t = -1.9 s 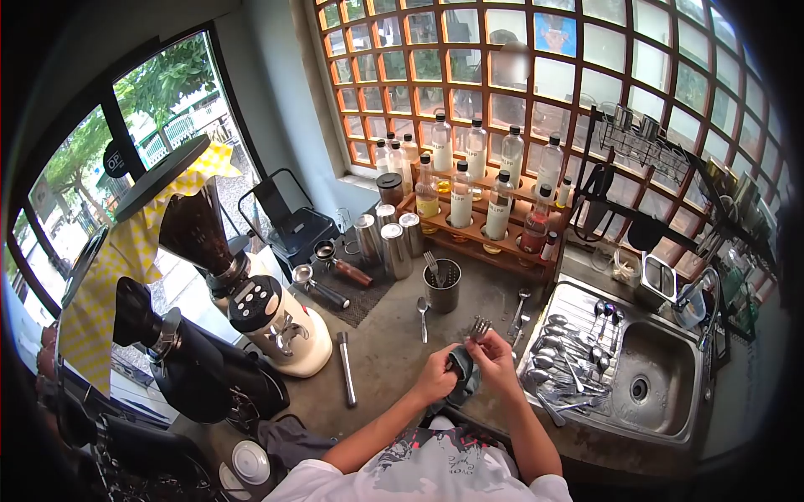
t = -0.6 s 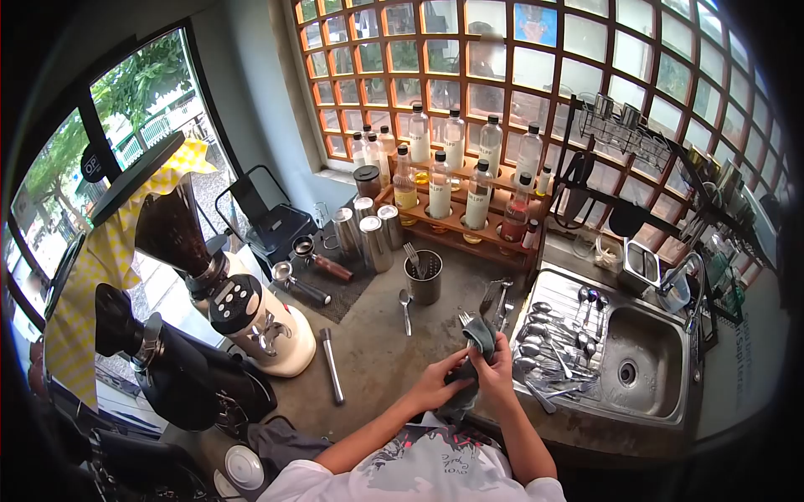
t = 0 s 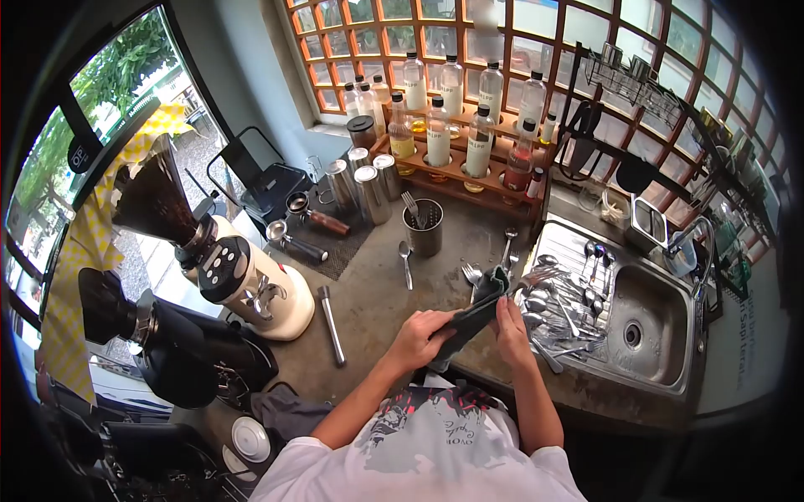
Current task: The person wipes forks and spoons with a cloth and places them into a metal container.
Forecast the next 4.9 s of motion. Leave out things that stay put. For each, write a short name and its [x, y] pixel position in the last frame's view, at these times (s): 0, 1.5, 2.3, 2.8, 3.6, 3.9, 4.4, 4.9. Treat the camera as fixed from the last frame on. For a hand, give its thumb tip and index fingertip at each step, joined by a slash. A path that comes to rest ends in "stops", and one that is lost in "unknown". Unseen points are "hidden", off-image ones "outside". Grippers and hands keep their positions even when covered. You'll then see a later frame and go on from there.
grey-green cloth: [470, 320] [451, 310] [434, 307] [436, 306] [412, 277] [443, 331] [444, 354] [460, 338]
silver fork: [525, 282] [470, 320] [465, 331] [463, 316] [453, 323] [465, 331] [474, 335] [494, 322]
left hand: [452, 332]/[459, 314] [439, 295]/[436, 277] [428, 285]/[432, 279] [421, 281]/[423, 277] [429, 285]/[420, 282] [462, 328]/[459, 317] [457, 336]/[450, 330] [464, 326]/[461, 325]
right hand: [500, 299]/[485, 297] [472, 328]/[472, 344] [532, 374]/[529, 379] [462, 319]/[464, 302] [477, 338]/[479, 331] [466, 339]/[466, 330] [480, 342]/[476, 334] [509, 313]/[503, 313]

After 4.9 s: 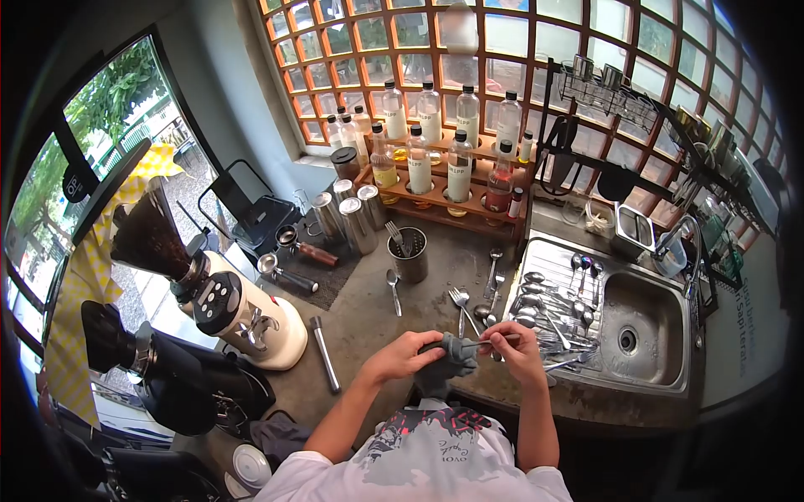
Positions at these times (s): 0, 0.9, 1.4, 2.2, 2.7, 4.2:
grey-green cloth: [446, 360] [426, 354] [433, 352] [442, 353] [447, 354] [421, 348]
silver fork: [479, 343] [450, 317] [465, 317] [481, 324] [483, 322] [592, 308]
left hand: [449, 348]/[447, 347] [427, 334]/[428, 331] [436, 336]/[434, 337] [440, 339]/[435, 338] [453, 342]/[451, 338] [411, 332]/[410, 329]
right hand: [493, 333]/[486, 333] [506, 364]/[514, 372] [469, 313]/[474, 297] [486, 318]/[494, 309] [493, 316]/[500, 309] [629, 312]/[622, 306]

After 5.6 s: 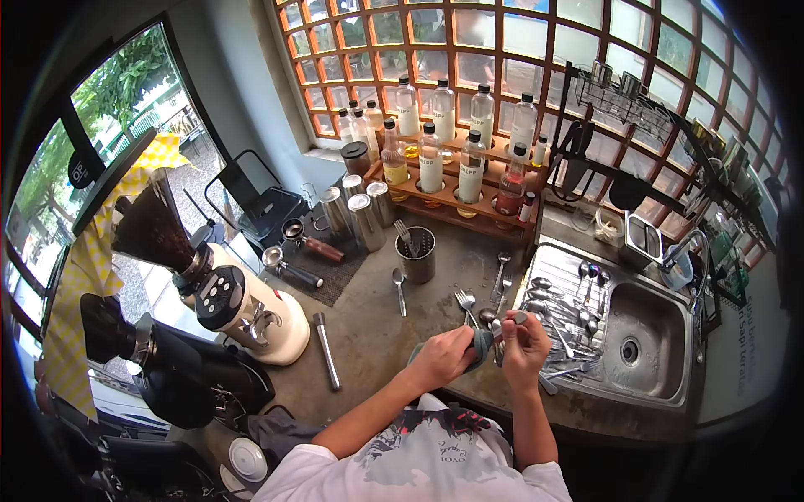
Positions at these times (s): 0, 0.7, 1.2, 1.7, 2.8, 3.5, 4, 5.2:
grey-green cloth: [475, 348] [453, 353] [470, 356] [459, 356] [459, 355] [430, 355] [436, 362] [453, 364]
silver fork: [504, 330] [484, 336] [497, 334] [476, 330] [506, 341] [467, 341] [485, 333] [501, 339]
left hand: [474, 351]/[468, 341] [456, 347]/[461, 334] [466, 354]/[468, 346] [463, 346]/[460, 343] [464, 349]/[469, 340] [426, 338]/[428, 331] [435, 351]/[437, 340] [454, 357]/[446, 352]
right hand: [505, 322]/[506, 317] [496, 326]/[496, 320] [512, 323]/[512, 318] [541, 327]/[562, 293] [508, 334]/[509, 338] [494, 348]/[496, 342] [523, 326]/[526, 326] [494, 335]/[502, 333]

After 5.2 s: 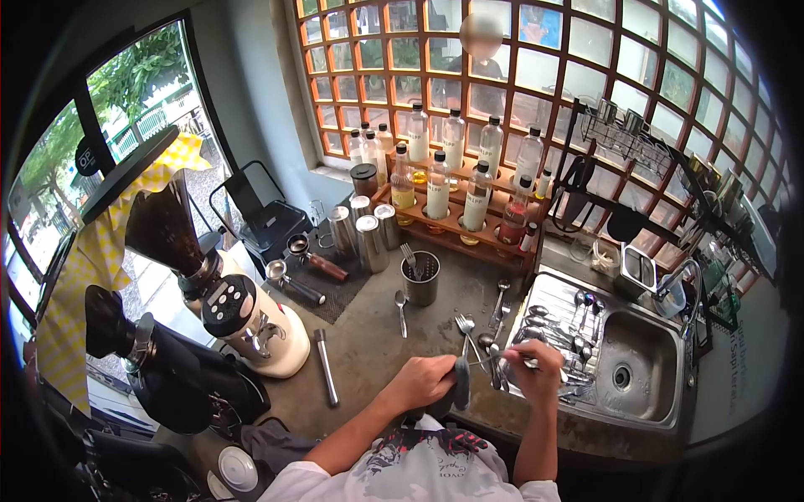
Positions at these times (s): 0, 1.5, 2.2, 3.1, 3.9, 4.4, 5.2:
silver fork: [505, 360] [480, 362] [476, 368] [466, 366] [476, 359] stops
right hand: [499, 356]/[506, 354] [478, 359]/[485, 358] [471, 373]/[479, 367] [561, 363]/[592, 350] [487, 356]/[488, 349] [496, 338]/[502, 309] [474, 371]/[476, 354]

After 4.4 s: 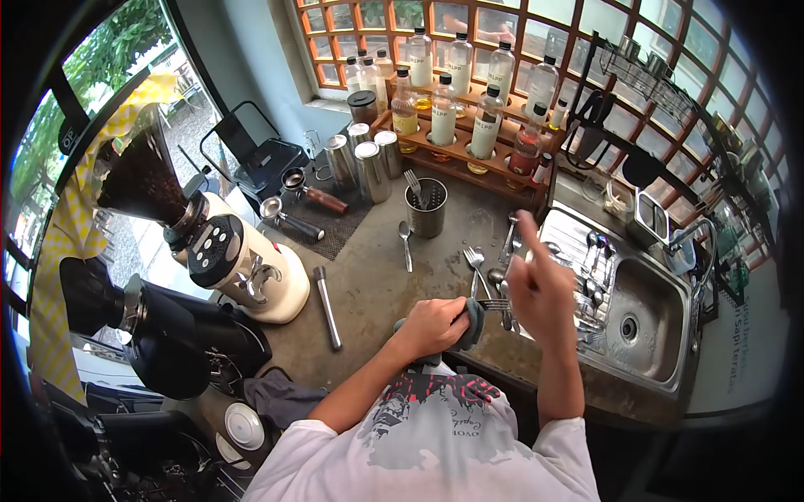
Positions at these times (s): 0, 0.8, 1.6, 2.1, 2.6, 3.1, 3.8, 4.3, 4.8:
grey-green cloth: [470, 324] [469, 324] [462, 325] [455, 325] [466, 320] [471, 320] [472, 319] [460, 327] [446, 329]
left hand: [468, 316]/[460, 315] [470, 312]/[463, 312] [461, 313]/[452, 312] [454, 312]/[445, 312] [463, 311]/[452, 311] [464, 311]/[454, 312] [466, 313]/[455, 314] [457, 315]/[447, 316] [446, 305]/[437, 305]
right hand: [519, 274]/[527, 241] [490, 312]/[492, 293] [493, 297]/[496, 292] [501, 288]/[502, 285] [499, 295]/[502, 291] [496, 299]/[498, 295] [499, 298]/[498, 296] [523, 289]/[525, 289] [523, 286]/[527, 282]

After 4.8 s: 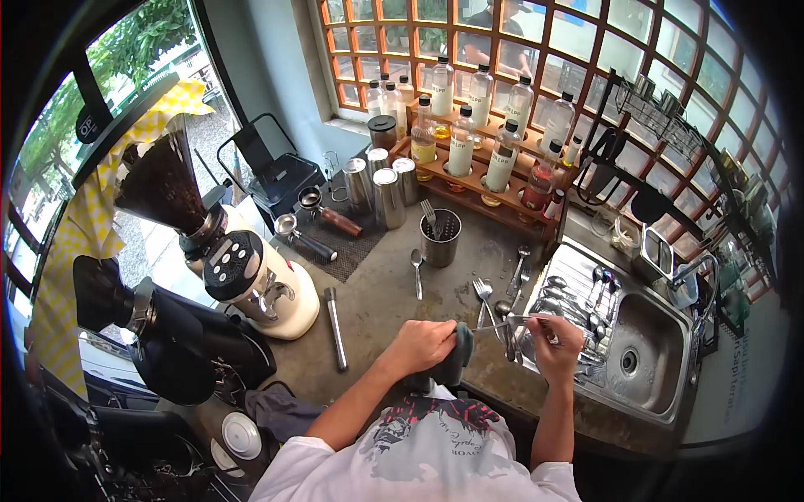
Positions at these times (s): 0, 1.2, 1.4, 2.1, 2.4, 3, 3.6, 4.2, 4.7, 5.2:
grey-green cloth: [454, 358] [408, 350] [407, 349] [407, 348] [407, 347] [397, 343] [429, 330] [387, 306] [419, 342] [405, 335]
silver fork: [502, 324] [439, 214] stops
silver fork: [484, 296] [484, 296] [484, 296] [486, 287] [488, 291] [418, 314] [421, 344] [417, 349] [413, 355] [426, 362]
left hand: [456, 335]/[447, 335] [397, 309]/[390, 317] [398, 309]/[390, 318] [394, 308]/[387, 317] [394, 308]/[387, 318] [363, 327]/[386, 320] [421, 323]/[428, 324] [379, 307]/[389, 297] [405, 322]/[409, 314] [391, 311]/[395, 302]
right hand: [531, 321]/[535, 317] [462, 217]/[466, 207] [497, 225]/[498, 218] [486, 306]/[491, 306] [489, 295]/[491, 297] [426, 331]/[426, 322] [439, 363]/[435, 351] [459, 352]/[457, 341] [431, 366]/[430, 357] [435, 371]/[432, 365]

